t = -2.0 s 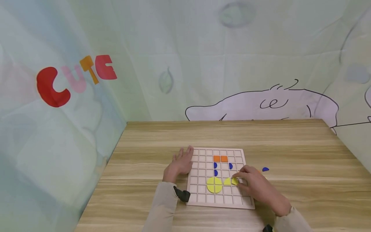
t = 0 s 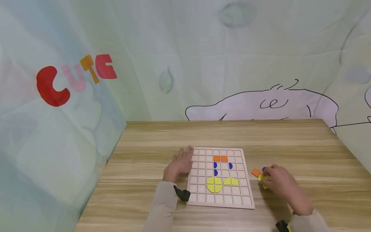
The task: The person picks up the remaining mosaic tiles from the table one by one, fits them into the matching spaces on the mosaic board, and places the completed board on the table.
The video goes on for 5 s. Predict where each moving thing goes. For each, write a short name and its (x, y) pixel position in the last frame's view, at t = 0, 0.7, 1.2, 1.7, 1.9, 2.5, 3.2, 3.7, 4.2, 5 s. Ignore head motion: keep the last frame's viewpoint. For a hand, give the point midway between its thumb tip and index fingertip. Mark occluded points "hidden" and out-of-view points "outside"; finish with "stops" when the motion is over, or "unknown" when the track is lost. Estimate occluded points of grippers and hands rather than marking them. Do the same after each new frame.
yellow quarter-circle tile: (261, 178) (262, 177) (260, 177) (258, 174) (256, 172) (248, 174) (233, 182) (229, 185) (226, 187) (226, 188)
right hand: (252, 178) (250, 177) (251, 177) (250, 174) (249, 173) (239, 174) (226, 181) (221, 185) stops

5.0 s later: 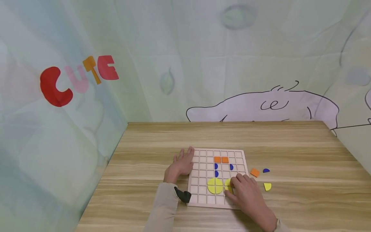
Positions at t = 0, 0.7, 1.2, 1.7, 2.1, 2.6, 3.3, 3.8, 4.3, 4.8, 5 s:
yellow quarter-circle tile: (267, 186) (267, 186) (267, 186) (267, 186) (267, 186) (267, 186) (267, 186) (264, 181) (256, 177) (248, 179) (243, 182)
right hand: (221, 189) (226, 184) (238, 178) (251, 180) (259, 184) (259, 186) (259, 186) (256, 180) (249, 177) (239, 178) (235, 181)

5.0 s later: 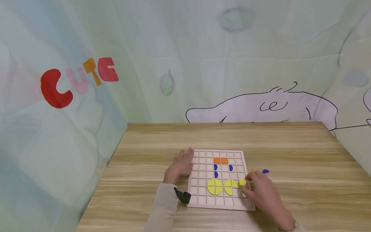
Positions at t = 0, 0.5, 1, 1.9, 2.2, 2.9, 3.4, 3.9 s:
yellow quarter-circle tile: (242, 182) (236, 188) stops
right hand: (235, 182) (229, 189) (229, 190) (229, 191) (231, 190) (257, 172) stops

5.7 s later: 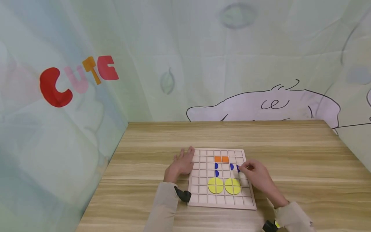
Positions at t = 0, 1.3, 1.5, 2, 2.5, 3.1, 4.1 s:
blue semicircle tile: (238, 168) (232, 173) stops
right hand: (232, 166) (228, 173) (227, 173) (227, 173) (238, 171) (249, 172) (246, 167)

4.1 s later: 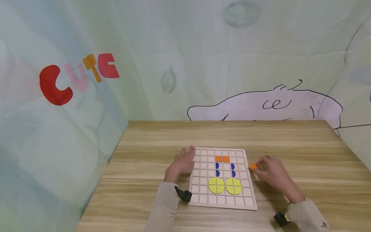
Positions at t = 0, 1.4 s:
orange square tile: (253, 166) (233, 159)
right hand: (247, 167) (227, 159)

